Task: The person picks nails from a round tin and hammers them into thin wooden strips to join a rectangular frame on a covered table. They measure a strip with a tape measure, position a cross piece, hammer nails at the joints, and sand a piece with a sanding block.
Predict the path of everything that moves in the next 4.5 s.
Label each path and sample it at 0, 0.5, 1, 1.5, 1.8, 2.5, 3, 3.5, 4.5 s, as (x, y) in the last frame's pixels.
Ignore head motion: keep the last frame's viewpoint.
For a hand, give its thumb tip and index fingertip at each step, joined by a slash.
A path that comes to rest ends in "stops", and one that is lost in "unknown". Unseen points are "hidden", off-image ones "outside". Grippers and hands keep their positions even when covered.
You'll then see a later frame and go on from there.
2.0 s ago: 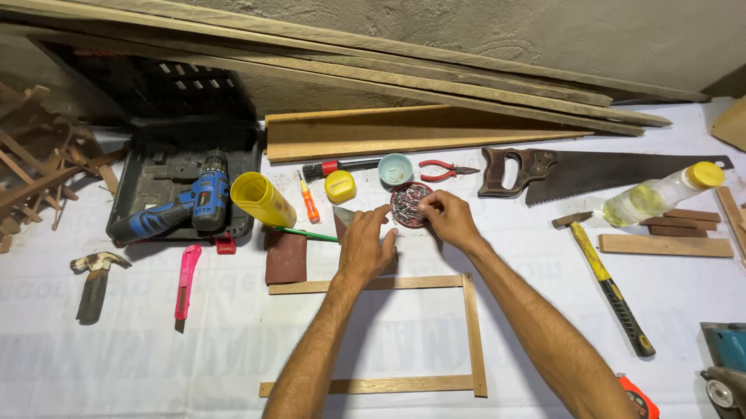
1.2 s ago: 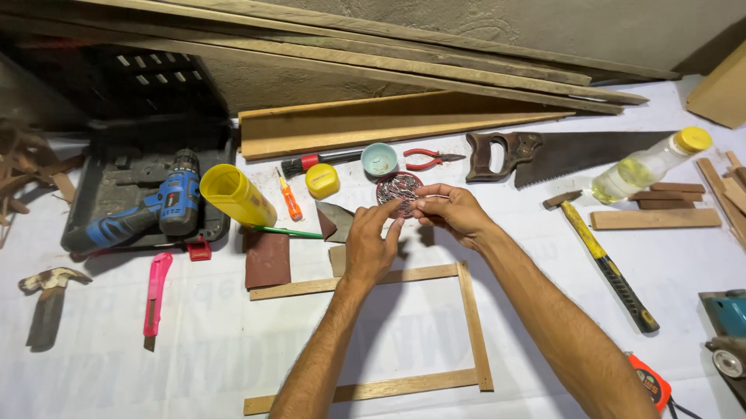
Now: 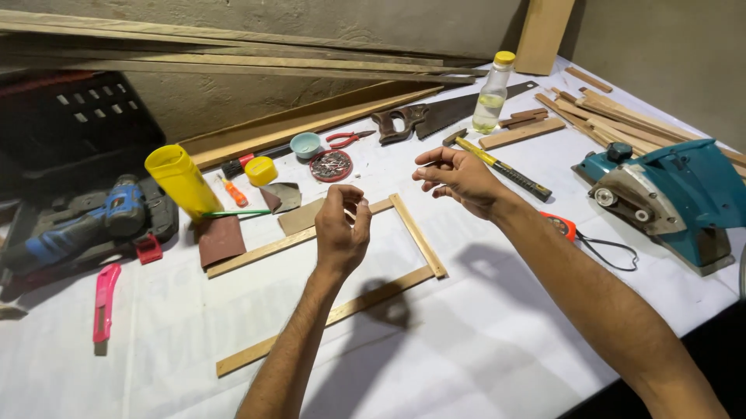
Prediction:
hammer with yellow and black handle: (497, 164) (501, 162) (486, 158) (463, 188) (459, 198) (433, 213) (432, 213) (433, 215) (432, 219)
small metal nail: (357, 207) (435, 166) (413, 164) (385, 178) (376, 185) (388, 198) (389, 200) (389, 201) (397, 198)
left hand: (364, 201)/(359, 196) (438, 166)/(436, 158) (415, 166)/(413, 154) (389, 180)/(389, 173) (378, 187)/(376, 186) (385, 196)/(384, 197) (385, 199)/(385, 199) (386, 200)/(386, 199) (395, 197)/(395, 196)
right hand: (422, 171)/(418, 164) (489, 180)/(501, 165) (486, 159)/(486, 151) (442, 181)/(444, 188) (444, 187)/(436, 188) (404, 218)/(414, 197) (404, 219)/(414, 207) stops

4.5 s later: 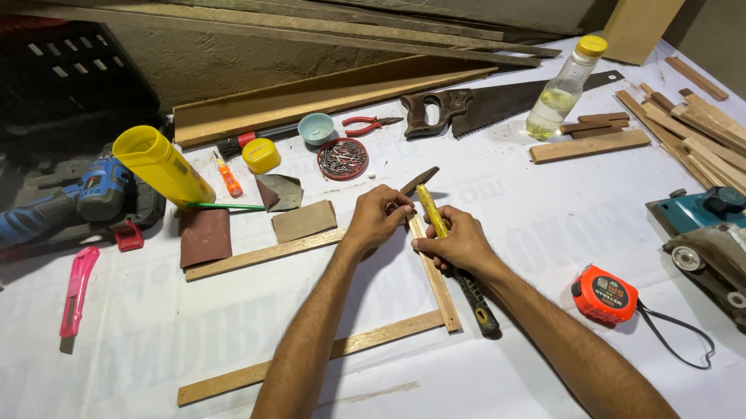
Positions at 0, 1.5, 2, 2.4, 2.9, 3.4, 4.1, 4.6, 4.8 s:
hammer with yellow and black handle: (449, 248) (476, 257) (481, 249) (474, 257) (487, 228) (483, 254) (483, 245) stops
left hand: (409, 208)/(410, 206) (414, 215)/(411, 213) (414, 216)/(411, 214) (413, 216)/(410, 213) (416, 226)/(410, 217) (414, 218)/(409, 219) (406, 219)/(410, 216) (406, 205)/(406, 204) (398, 186)/(399, 181)
right hand: (415, 245)/(425, 224) (454, 239)/(448, 220) (458, 230)/(452, 216) (449, 241)/(444, 227) (469, 216)/(465, 197) (464, 250)/(468, 224) (420, 267)/(427, 254) (425, 260)/(435, 245) (423, 238)/(443, 243)

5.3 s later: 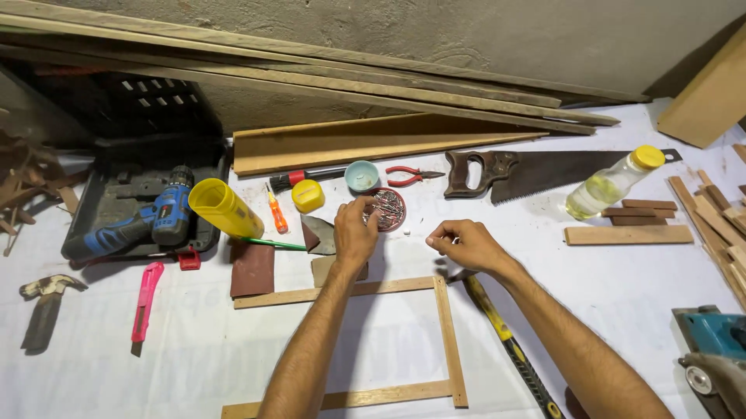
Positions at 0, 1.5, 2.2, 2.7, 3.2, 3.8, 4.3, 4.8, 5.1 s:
hammer with yellow and black handle: (504, 333) (504, 333) (504, 333) (504, 333) (504, 333) (526, 352) (529, 354) (525, 340) (527, 347)
small metal nail: hidden (391, 200) (387, 204) (390, 282) (447, 299) (448, 278) (448, 290) stops
left hand: (378, 214)/(375, 202) (388, 202)/(388, 197) (386, 209)/(387, 202) (388, 289)/(391, 279) (447, 308)/(451, 291) (447, 281)/(446, 279) (446, 289)/(446, 285) stops
right hand: (429, 242)/(434, 245) (428, 247)/(427, 248) (428, 255)/(428, 256) (442, 321)/(445, 313) (496, 347)/(501, 332) (500, 329)/(514, 319) (505, 326)/(514, 321) (513, 308)/(507, 315) (504, 322)/(506, 296)

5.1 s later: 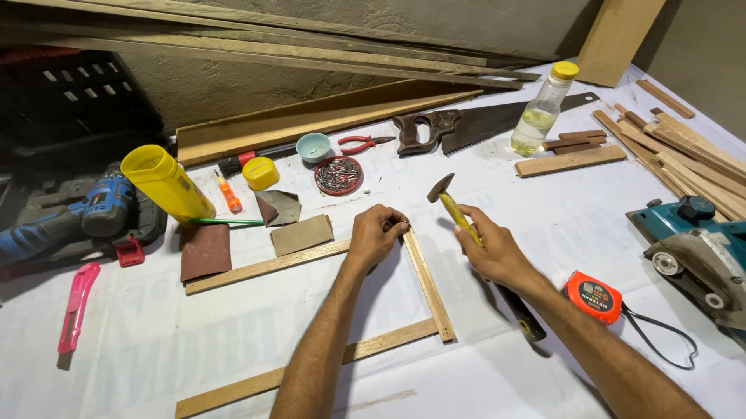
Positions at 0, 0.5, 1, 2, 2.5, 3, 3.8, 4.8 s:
hammer with yellow and black handle: (483, 251) (466, 257) (469, 263) (472, 266) (479, 262) (469, 249) (478, 259) (492, 257)
left hand: (407, 225)/(404, 222) (410, 226)/(406, 222) (409, 226)/(406, 223) (409, 227)/(406, 224) (417, 237)/(406, 228) (418, 236)/(407, 227) (423, 256)/(406, 230) (426, 259)/(403, 228)
right hand: (457, 230)/(456, 212) (446, 245)/(436, 213) (447, 248)/(435, 216) (449, 249)/(436, 219) (456, 245)/(443, 214) (448, 233)/(438, 204) (447, 240)/(436, 216) (454, 258)/(455, 256)

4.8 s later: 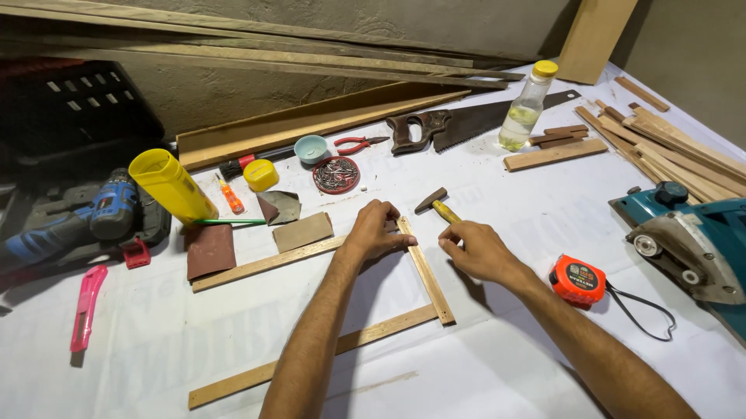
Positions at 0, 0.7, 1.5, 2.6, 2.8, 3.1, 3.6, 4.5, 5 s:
tan sanding block: (303, 232) (303, 232) (303, 232) (314, 210) (349, 188) (389, 166) (407, 169) stops
short wooden cross strip: (424, 269) (423, 266) (421, 266) (421, 258) (421, 258) (421, 258) (421, 258) (420, 253) (419, 243)
long thin wooden strip: (298, 254) (298, 254) (298, 254) (298, 254) (298, 254) (298, 254) (298, 254) (299, 239) (303, 233)
left hand: (416, 246)/(394, 218) (436, 328)/(417, 306) (399, 289)/(383, 277) (308, 211)/(297, 213) (336, 184)/(327, 189) (376, 167)/(364, 161) (400, 178)/(389, 162) (328, 236)/(335, 226) (332, 229)/(337, 221)
right hand: (443, 243)/(444, 242) (423, 283)/(431, 258) (413, 265)/(427, 241) (375, 205)/(383, 191) (387, 183)/(389, 174) (415, 172)/(417, 164) (427, 169)/(435, 160) (412, 257)/(416, 229) (413, 245)/(416, 218)

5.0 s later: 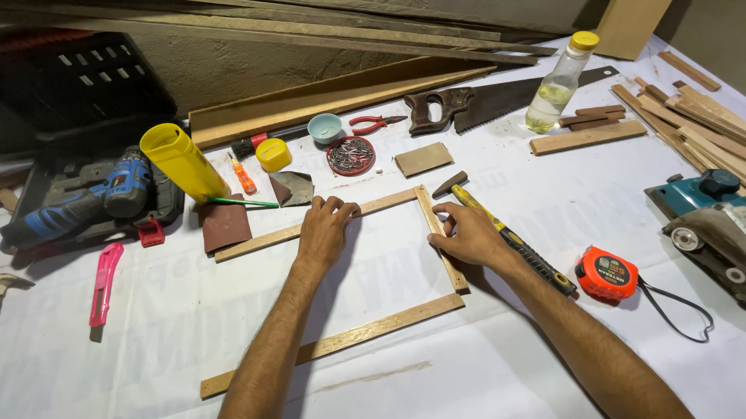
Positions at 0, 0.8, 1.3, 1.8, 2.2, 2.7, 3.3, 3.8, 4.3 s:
long thin wooden strip: (338, 342) (338, 342) (338, 320) (338, 313) (339, 321) (341, 322) (344, 329) (346, 342) (346, 342)
left hand: (349, 220)/(355, 212) (405, 269)/(394, 259) (431, 306)/(423, 294) (440, 297)/(429, 284) (439, 295)/(427, 285) (439, 296)/(428, 285) (440, 297)/(427, 285) (442, 300)/(430, 277) (537, 269)/(545, 240)
right hand: (434, 240)/(438, 211) (427, 240)/(433, 211) (433, 238)/(440, 210) (430, 238)/(438, 210) (430, 237)/(438, 210) (431, 237)/(437, 209) (431, 237)/(437, 210) (434, 233)/(445, 206) (578, 289)/(583, 231)

